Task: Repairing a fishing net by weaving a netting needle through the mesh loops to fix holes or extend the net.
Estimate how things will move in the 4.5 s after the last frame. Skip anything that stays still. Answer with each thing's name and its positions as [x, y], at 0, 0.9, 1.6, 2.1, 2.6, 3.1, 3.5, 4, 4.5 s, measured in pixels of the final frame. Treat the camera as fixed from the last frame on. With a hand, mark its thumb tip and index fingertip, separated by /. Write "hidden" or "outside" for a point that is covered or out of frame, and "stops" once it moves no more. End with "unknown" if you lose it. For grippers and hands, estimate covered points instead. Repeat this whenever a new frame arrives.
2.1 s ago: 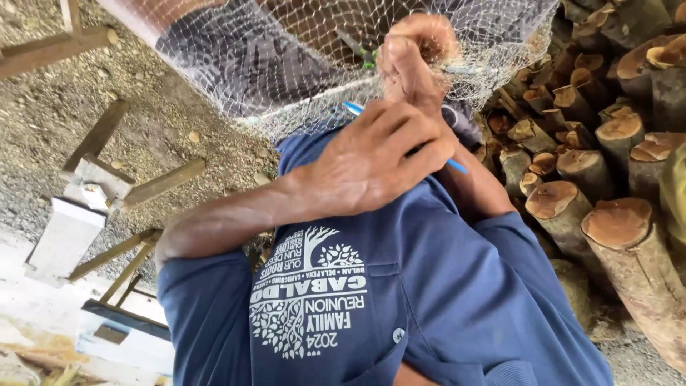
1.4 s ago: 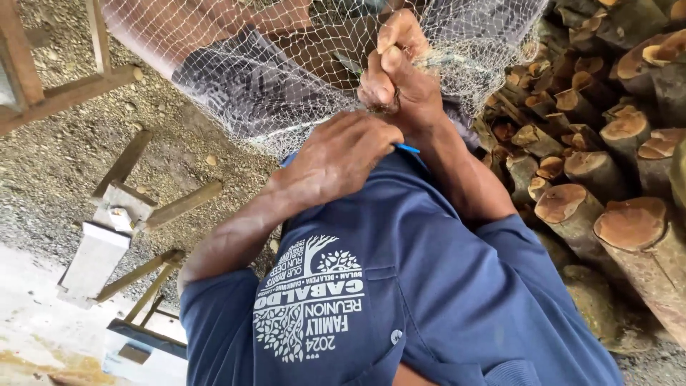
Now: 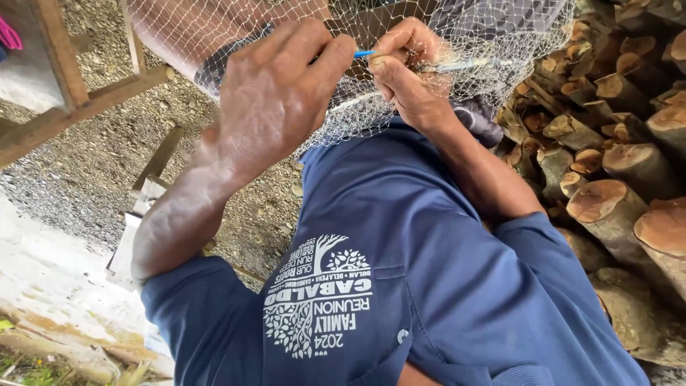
blue netting needle: [305, 58] [298, 66] [320, 67] [380, 121] [416, 180] [428, 175] [443, 189] [316, 144] [384, 189]
white mesh fishing net: [370, 64] [370, 71] [374, 59] [362, 61] [355, 69] [354, 71] [354, 70] [363, 64] [365, 71]
left hand: [325, 48]/[335, 65] [328, 55]/[335, 63] [357, 73]/[379, 62] [402, 137]/[423, 135] [445, 183]/[463, 192] [459, 199]/[485, 179] [468, 218]/[501, 207] [341, 155]/[368, 135] [420, 206]/[442, 191]
right hand: [376, 58]/[379, 54] [367, 68]/[371, 63] [373, 75]/[378, 73] [377, 65]/[376, 61] [393, 61]/[390, 55] [396, 75]/[398, 79] [408, 100]/[391, 93] [398, 98]/[384, 103] [412, 104]/[412, 106]

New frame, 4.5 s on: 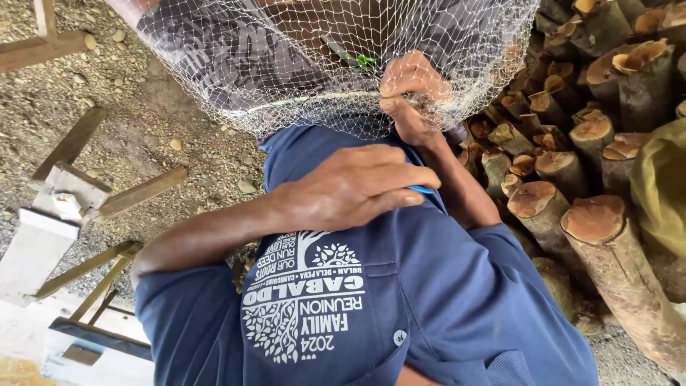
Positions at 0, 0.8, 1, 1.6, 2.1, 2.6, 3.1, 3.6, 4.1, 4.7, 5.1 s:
blue netting needle: [381, 180] [343, 46] [330, 71] [336, 61] [342, 49] [364, 47] [405, 52] [412, 178] [376, 95] [396, 190] [387, 164]
white mesh fishing net: [343, 62] [364, 54] [359, 47] [360, 39] [361, 36] [360, 26] [348, 19] [350, 43] [344, 31] [344, 42] [345, 42]
left hand: [419, 198]/[437, 184] [385, 55]/[407, 59] [360, 77]/[383, 68] [360, 61]/[384, 56] [359, 49]/[389, 45] [390, 51]/[397, 46] [435, 64]/[433, 47] [434, 200]/[442, 207] [382, 116]/[424, 80] [413, 193]/[431, 197] [412, 174]/[425, 170]
right hand: [389, 100]/[387, 103] [424, 87]/[411, 104] [424, 83]/[409, 89] [416, 70]/[405, 77] [416, 64]/[408, 82] [416, 60]/[417, 64] [395, 55]/[378, 63] [396, 55]/[396, 65] [366, 74]/[361, 66] [390, 69]/[388, 67] [400, 74]/[390, 69]

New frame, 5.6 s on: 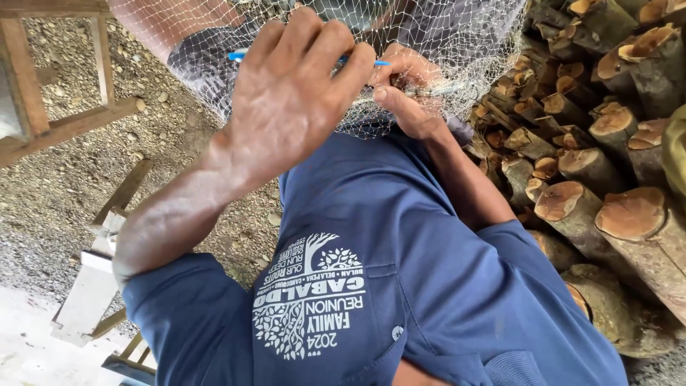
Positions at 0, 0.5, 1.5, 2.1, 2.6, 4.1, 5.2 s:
blue netting needle: [309, 59] [316, 51] [450, 92] [457, 64] outside [352, 10] [332, 39]
white mesh fishing net: [359, 59] [361, 55] [340, 51] [337, 47] [354, 61] [351, 63] [358, 68]
left hand: [352, 58]/[357, 56] [364, 50]/[358, 52] [498, 147]/[495, 138] [495, 100]/[489, 103] [392, 13]/outside [336, 1]/[353, 11] [334, 4]/[362, 19]
right hand: [376, 93]/[378, 86] [374, 91]/[380, 92] [398, 49]/[409, 37] [403, 50]/[414, 33] [383, 56]/[392, 28] [377, 38]/[391, 22] [385, 34]/[389, 36]

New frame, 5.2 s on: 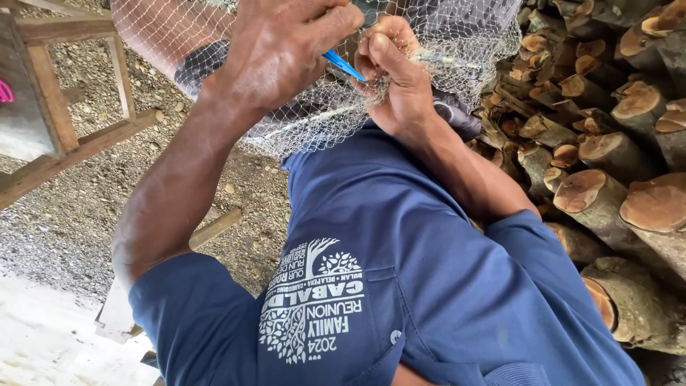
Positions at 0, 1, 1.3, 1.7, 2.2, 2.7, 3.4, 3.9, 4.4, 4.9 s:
blue netting needle: [319, 49] [255, 80] [251, 110] [222, 29] [476, 196] [343, 88] [402, 253] [325, 149] [425, 178] [400, 182]
white mesh fishing net: [348, 75] [335, 73] [324, 77] [337, 69] [331, 63] [336, 58] [331, 71] [328, 76] [322, 82] [327, 79]
left hand: [319, 14]/[346, 27] [270, 92]/[291, 63] [259, 114]/[292, 99] [218, 52]/[242, 43] [469, 201]/[496, 191] [342, 102]/[349, 73] [407, 212]/[432, 225] [346, 154]/[358, 124] [424, 171]/[443, 142] [408, 180]/[413, 166]
right hand: [373, 39]/[377, 40] [395, 100]/[396, 91] [407, 95]/[401, 92] [380, 90]/[386, 84] [375, 69]/[379, 64] [372, 75]/[375, 67] [370, 78]/[372, 72] [370, 80]/[374, 71] [386, 86]/[387, 77] [391, 98]/[394, 84]

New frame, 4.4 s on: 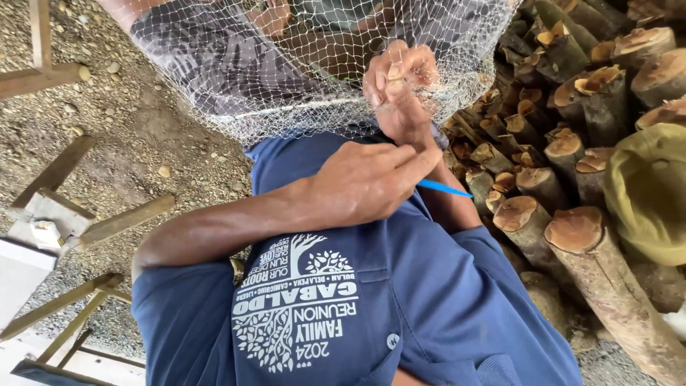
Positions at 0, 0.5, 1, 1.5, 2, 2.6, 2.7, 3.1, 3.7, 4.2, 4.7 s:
blue netting needle: [413, 181] [386, 182] [352, 191] [358, 195] [365, 197] [345, 89] [350, 85] [350, 79] [360, 79] [413, 59] [345, 57]
white mesh fishing net: [327, 66] [335, 64] [328, 73] [335, 75] [340, 69] [350, 61] [347, 57] [348, 50] [347, 51] [332, 47] [356, 59]
left hand: [412, 174]/[435, 148] [394, 181]/[399, 168] [358, 189]/[353, 188] [367, 191]/[356, 191] [370, 191]/[364, 188] [363, 84]/[350, 91] [372, 80]/[358, 84] [367, 75]/[363, 78] [377, 78]/[376, 71] [422, 67]/[427, 58] [356, 52]/[379, 59]
right hand: [393, 84]/[394, 76] [397, 97]/[402, 83] [381, 110]/[374, 109] [389, 116]/[391, 113] [403, 100]/[399, 105] [405, 93]/[402, 94] [406, 90]/[405, 90] [403, 89]/[401, 91] [400, 86]/[397, 90] [408, 53]/[377, 27] [387, 70]/[388, 78]

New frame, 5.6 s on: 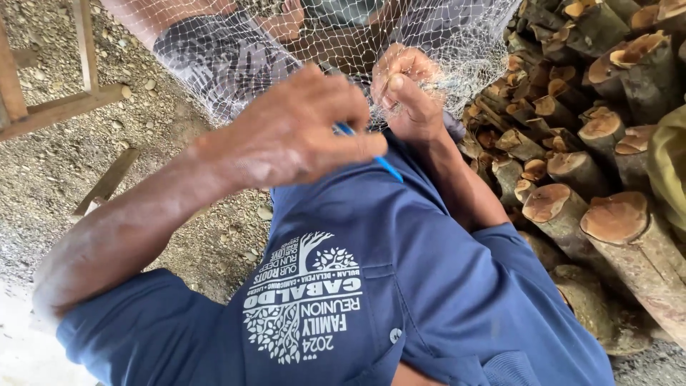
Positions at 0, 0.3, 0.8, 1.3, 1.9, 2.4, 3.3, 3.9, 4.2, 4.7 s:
blue netting needle: [359, 142] [251, 42] [261, 172] [314, 200] [299, 168] [270, 132] [337, 38] [384, 30] [374, 33] [404, 34]
white mesh fishing net: [338, 56] [345, 65] [335, 67] [337, 68] [339, 62] [341, 60] [332, 38] [327, 43] [329, 46] [324, 43]
left hand: [358, 130]/[380, 140] [277, 85]/[302, 75] [286, 175]/[305, 157] [338, 200]/[334, 194] [318, 188]/[345, 161] [309, 134]/[324, 112] [362, 39]/[346, 40] [396, 30]/[398, 23] [387, 33]/[386, 34] [418, 50]/[424, 11]
right hand: [388, 80]/[391, 77] [387, 84]/[388, 85] [381, 89]/[386, 89] [372, 96]/[376, 98] [394, 77]/[381, 81] [431, 50]/[416, 45] [452, 20]/[452, 24] [445, 28]/[444, 35] [443, 33]/[442, 40] [429, 39]/[419, 38]

